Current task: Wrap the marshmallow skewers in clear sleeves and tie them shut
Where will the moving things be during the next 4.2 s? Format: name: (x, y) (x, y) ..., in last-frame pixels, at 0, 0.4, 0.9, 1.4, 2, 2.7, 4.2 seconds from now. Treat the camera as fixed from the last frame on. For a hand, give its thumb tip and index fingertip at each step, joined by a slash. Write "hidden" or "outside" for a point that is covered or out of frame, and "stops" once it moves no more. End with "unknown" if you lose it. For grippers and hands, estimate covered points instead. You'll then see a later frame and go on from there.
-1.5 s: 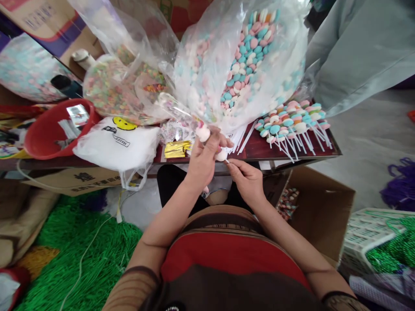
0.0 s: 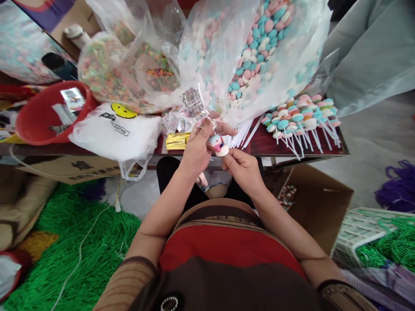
pastel marshmallow skewer: (216, 141) (219, 138) (224, 140) (225, 141) (216, 135) (213, 139) (211, 139)
clear printed plastic sleeve: (202, 117) (202, 117) (213, 117) (218, 119) (201, 120) (204, 128) (206, 130)
left hand: (210, 113)/(217, 119) (211, 117)/(217, 114) (221, 128)/(229, 132) (227, 139)/(233, 139) (206, 118)/(218, 119) (216, 126)/(220, 135) (220, 136)/(219, 146)
right hand: (221, 152)/(220, 162) (227, 152)/(221, 152) (228, 153)/(221, 159) (226, 155)/(221, 163) (229, 158)/(222, 153) (222, 158)/(220, 154) (220, 160)/(218, 155)

